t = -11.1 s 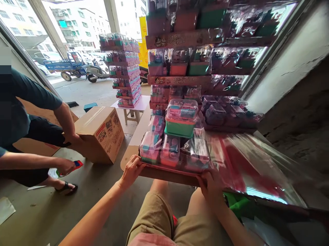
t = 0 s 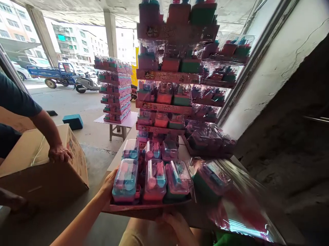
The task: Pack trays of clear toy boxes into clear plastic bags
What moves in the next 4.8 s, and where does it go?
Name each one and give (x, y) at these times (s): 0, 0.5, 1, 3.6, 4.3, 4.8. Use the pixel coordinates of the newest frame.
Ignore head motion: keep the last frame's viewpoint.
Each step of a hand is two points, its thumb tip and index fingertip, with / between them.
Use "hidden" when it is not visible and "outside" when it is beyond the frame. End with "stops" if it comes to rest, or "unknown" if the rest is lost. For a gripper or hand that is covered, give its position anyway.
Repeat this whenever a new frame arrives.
cardboard tray of clear toy boxes: (152, 179) (155, 173) (159, 176) stops
green toy box with clear lid: (212, 181) (212, 181) (212, 181) (232, 187) (238, 185) (240, 190)
clear plastic bag: hidden hidden hidden hidden (203, 150) (174, 161)
left hand: (126, 170)/(124, 171) (133, 151)/(132, 151) (164, 164)/(166, 148) unknown
right hand: (162, 214)/(159, 214) (217, 175)/(221, 163) (163, 156)/(165, 146) (236, 180)/(239, 170) (242, 176)/(246, 170) (183, 219)/(189, 214)

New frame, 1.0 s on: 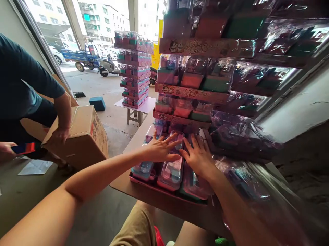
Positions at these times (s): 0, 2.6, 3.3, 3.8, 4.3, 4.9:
green toy box with clear lid: (247, 188) (265, 200) (273, 199) (283, 210) stops
clear plastic bag: hidden hidden (239, 155) (198, 164) (189, 177) (229, 234)
right hand: (179, 150)/(182, 139) (276, 197)/(282, 185) (287, 194)/(293, 186) (201, 234)/(213, 236) (205, 211)/(194, 204) unknown

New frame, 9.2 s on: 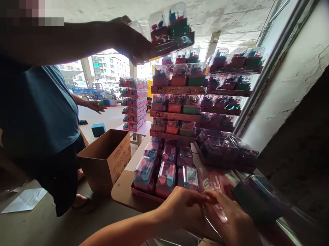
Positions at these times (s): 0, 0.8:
clear plastic bag: (198, 222) (191, 235)
left hand: (200, 210)/(215, 208) (199, 202)/(198, 207)
right hand: (206, 203)/(205, 195) (199, 200)/(202, 208)

